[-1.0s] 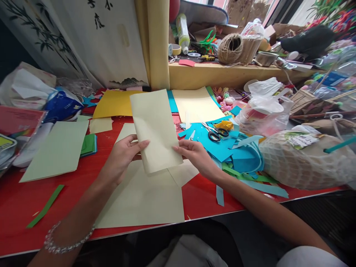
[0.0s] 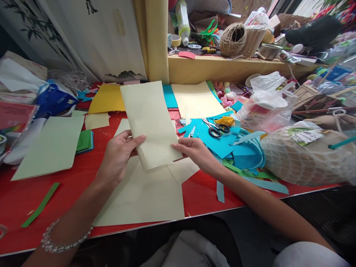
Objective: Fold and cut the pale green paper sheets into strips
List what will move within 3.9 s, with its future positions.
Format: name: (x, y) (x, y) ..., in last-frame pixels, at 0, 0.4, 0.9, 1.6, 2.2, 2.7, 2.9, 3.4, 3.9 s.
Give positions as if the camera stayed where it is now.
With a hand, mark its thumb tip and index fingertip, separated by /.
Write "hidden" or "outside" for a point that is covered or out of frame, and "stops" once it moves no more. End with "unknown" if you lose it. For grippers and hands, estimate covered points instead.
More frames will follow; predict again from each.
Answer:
folded pale green paper sheet: (151, 125) (150, 124) (151, 123) (150, 123) (149, 123) (155, 110) (157, 109) (162, 110) (159, 109)
left hand: (146, 136)/(145, 129) (146, 136)/(145, 130) (147, 136)/(145, 131) (146, 136)/(144, 131) (146, 135)/(143, 129) (154, 142)/(154, 139) (157, 143)/(157, 145) (160, 149)/(156, 152) (159, 147)/(157, 146)
right hand: (172, 145)/(175, 152) (172, 146)/(179, 154) (173, 145)/(173, 153) (171, 147)/(168, 152) (172, 147)/(170, 152) (176, 139)/(169, 140) (178, 138)/(170, 138) (180, 135)/(172, 135) (178, 136)/(171, 138)

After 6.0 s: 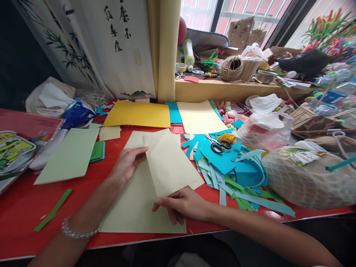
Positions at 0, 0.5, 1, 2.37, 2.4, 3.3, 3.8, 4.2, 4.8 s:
folded pale green paper sheet: (169, 165) (168, 171) (162, 166) (167, 164) (167, 164) (151, 169) (154, 193) (160, 177) (174, 192)
left hand: (151, 148)/(151, 149) (140, 143)/(139, 144) unknown
right hand: (156, 199)/(152, 213) (157, 216)/(153, 232) (161, 204)/(160, 223) (158, 193)/(161, 209) (158, 194)/(161, 210) (166, 237)/(162, 253) (176, 153)/(170, 155) (173, 155)/(169, 163) (179, 150)/(172, 153)

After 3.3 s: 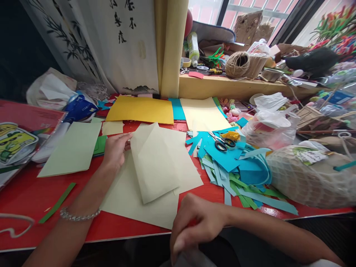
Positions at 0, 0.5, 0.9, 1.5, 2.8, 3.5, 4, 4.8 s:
folded pale green paper sheet: (155, 165) (159, 188) (165, 172) (179, 188) (177, 185) (164, 184) (163, 178) (173, 142)
left hand: (136, 134)/(136, 135) (157, 141)/(156, 139) (150, 131)/(148, 130) (162, 145)/(160, 142) (156, 142)/(156, 143) (151, 138)/(152, 139) (152, 140)/(153, 143) (155, 143)/(155, 144)
right hand: (174, 231)/(168, 247) (182, 149)/(175, 150) (179, 151)/(175, 159) (184, 145)/(177, 149) (187, 144)/(183, 145) (152, 132)/(154, 138) (152, 126)/(152, 131) (180, 96)/(182, 102)

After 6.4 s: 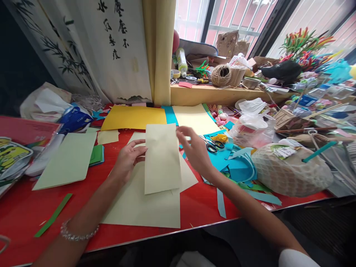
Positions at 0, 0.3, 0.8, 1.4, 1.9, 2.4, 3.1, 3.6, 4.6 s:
folded pale green paper sheet: (162, 159) (170, 167) (168, 183) (172, 184) (174, 183) (170, 178) (163, 158) (165, 157) (181, 125)
left hand: (149, 148)/(146, 141) (154, 151)/(154, 149) (154, 151)/(152, 152) (157, 151)/(154, 153) (151, 148)/(150, 149) (146, 145)/(147, 144) (152, 151)/(152, 151) (155, 154)/(155, 155) (153, 152)/(153, 152)
right hand: (174, 140)/(171, 139) (175, 141)/(171, 140) (171, 148)/(169, 151) (174, 147)/(174, 150) (175, 139)/(174, 135) (146, 141)/(145, 144) (161, 120)/(161, 124) (192, 94)/(194, 101) (187, 88)/(188, 95)

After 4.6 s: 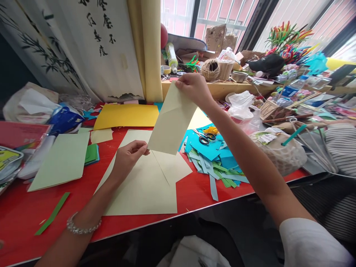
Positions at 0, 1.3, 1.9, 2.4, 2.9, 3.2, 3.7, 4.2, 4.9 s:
folded pale green paper sheet: (173, 119) (163, 131) (192, 90) (162, 124) (176, 126) (188, 119) (164, 121) (164, 144) (188, 120)
left hand: (148, 146)/(147, 147) (159, 105)/(163, 109) (146, 153)/(149, 154) (166, 82)/(170, 83) (165, 120)/(165, 122) (153, 151)/(155, 153) (147, 109)/(151, 103) (162, 106)/(168, 100) (151, 162)/(159, 157)
right hand: (176, 83)/(178, 89) (156, 85)/(160, 94) (206, 25)/(208, 41) (160, 67)/(164, 78) (182, 74)/(186, 82) (199, 67)/(201, 77) (162, 83)/(164, 93) (157, 88)/(161, 100) (202, 63)/(204, 74)

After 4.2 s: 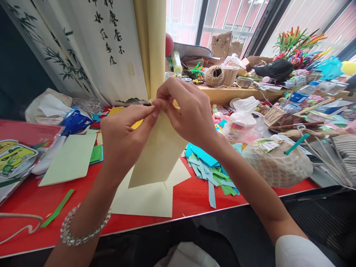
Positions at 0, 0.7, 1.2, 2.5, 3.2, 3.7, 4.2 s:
folded pale green paper sheet: (160, 148) (185, 126) (167, 124) (193, 105) (169, 145) (168, 146) (189, 127)
left hand: (158, 114)/(164, 108) (150, 164)/(158, 160) (134, 126)/(134, 113) (140, 146)/(140, 149) (167, 120)/(168, 118) (164, 131)/(166, 131) (143, 167)/(148, 167)
right hand: (153, 98)/(158, 107) (197, 75)/(199, 84) (176, 84)/(180, 95) (220, 61)/(219, 77) (166, 101)/(172, 111) (175, 95)/(181, 107) (217, 74)/(219, 87)

